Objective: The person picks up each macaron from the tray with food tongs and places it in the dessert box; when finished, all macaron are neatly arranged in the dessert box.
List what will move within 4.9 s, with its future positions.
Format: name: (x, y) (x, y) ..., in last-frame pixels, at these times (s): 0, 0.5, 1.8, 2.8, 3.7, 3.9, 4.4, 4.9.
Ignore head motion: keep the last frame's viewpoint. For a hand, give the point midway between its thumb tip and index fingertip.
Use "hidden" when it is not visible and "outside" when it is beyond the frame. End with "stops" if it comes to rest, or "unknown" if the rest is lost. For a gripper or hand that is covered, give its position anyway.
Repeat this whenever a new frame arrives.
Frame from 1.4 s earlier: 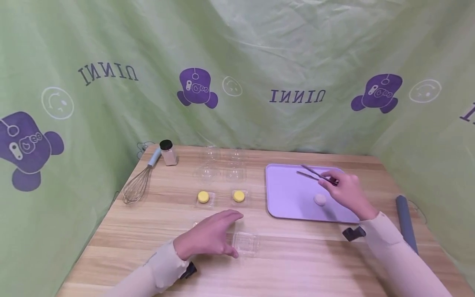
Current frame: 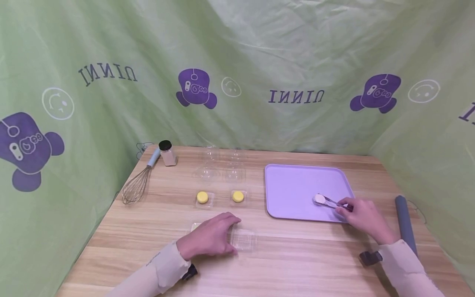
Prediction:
metal food tongs: (332, 203) (332, 203) (337, 180) (295, 175) (259, 216) (256, 222) (255, 227) (253, 229)
pale pink macaron: (319, 199) (318, 198) (325, 171) (277, 166) (241, 215) (240, 222) (239, 228) (238, 230)
right hand: (339, 210) (338, 210) (341, 185) (298, 180) (263, 220) (261, 225) (259, 229) (257, 231)

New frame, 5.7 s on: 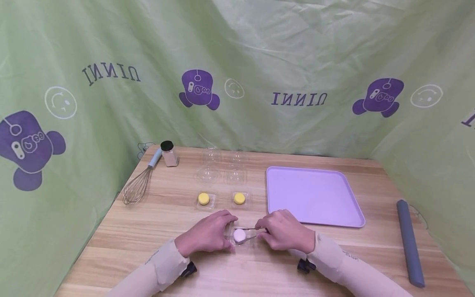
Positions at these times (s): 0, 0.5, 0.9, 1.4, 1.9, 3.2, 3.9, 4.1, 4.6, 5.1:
metal food tongs: (253, 233) (253, 232) (255, 230) (260, 218) (280, 178) (367, 170) (364, 186) stops
right hand: (258, 234) (258, 234) (260, 233) (264, 221) (285, 186) (371, 172) (371, 186) stops

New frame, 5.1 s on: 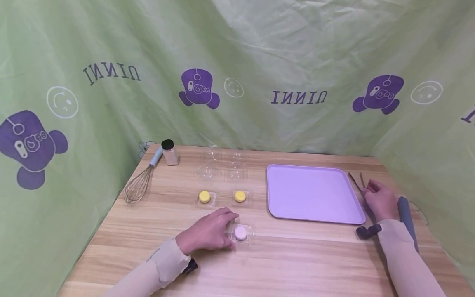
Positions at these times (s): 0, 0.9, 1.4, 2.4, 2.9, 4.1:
left hand: (236, 233) (198, 176) (187, 137) (199, 134) (200, 145) (203, 152)
right hand: (370, 185) (376, 159) (327, 122) (225, 135) (218, 147) (216, 151)

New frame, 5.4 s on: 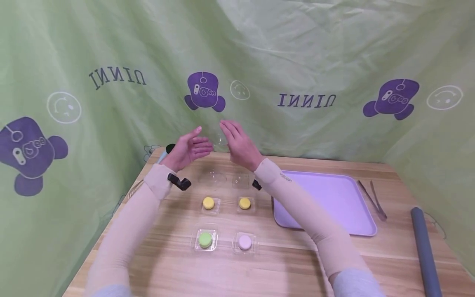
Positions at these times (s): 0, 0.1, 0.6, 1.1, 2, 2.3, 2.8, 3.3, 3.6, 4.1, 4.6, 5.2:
clear plastic dome lid: (215, 139) (215, 140) (211, 150) (208, 153) (210, 171) (210, 180) (208, 194) (208, 197) stops
left hand: (204, 133) (206, 136) (211, 145) (212, 149) (208, 172) (207, 180) (205, 194) (205, 198) stops
right hand: (226, 131) (225, 135) (219, 146) (217, 151) (211, 171) (211, 180) (211, 195) (211, 199) (211, 200) (215, 206) (213, 203) (212, 203)

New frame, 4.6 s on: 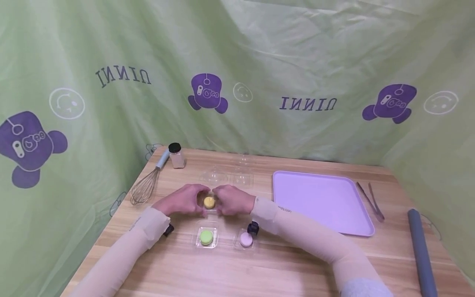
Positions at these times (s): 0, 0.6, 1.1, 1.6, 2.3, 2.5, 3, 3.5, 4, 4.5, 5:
clear plastic dome lid: (243, 161) (243, 161) (243, 161) (243, 161) (243, 161) (243, 161) (244, 161) (242, 155) (241, 140) (234, 155) (237, 156)
left hand: (208, 203) (207, 203) (202, 175) (226, 143) (235, 157) (236, 158) (239, 157) (237, 152) (232, 130) (235, 151) (236, 156)
right hand: (215, 205) (214, 205) (217, 177) (249, 136) (249, 156) (248, 156) (247, 156) (245, 151) (247, 136) (243, 153) (243, 156)

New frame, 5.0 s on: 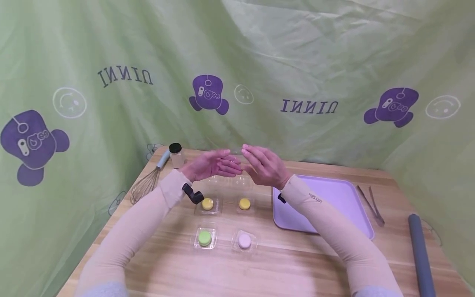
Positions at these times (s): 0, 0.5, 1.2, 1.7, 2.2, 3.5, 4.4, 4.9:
clear plastic dome lid: (236, 158) (241, 166) (249, 187) (248, 199) (248, 201) (246, 202) stops
left hand: (236, 158) (239, 166) (247, 190) (245, 199) (244, 201) (242, 204) (203, 147) (206, 171)
right hand: (242, 158) (251, 160) (253, 191) (252, 201) (251, 202) (249, 204) (254, 142) (222, 163)

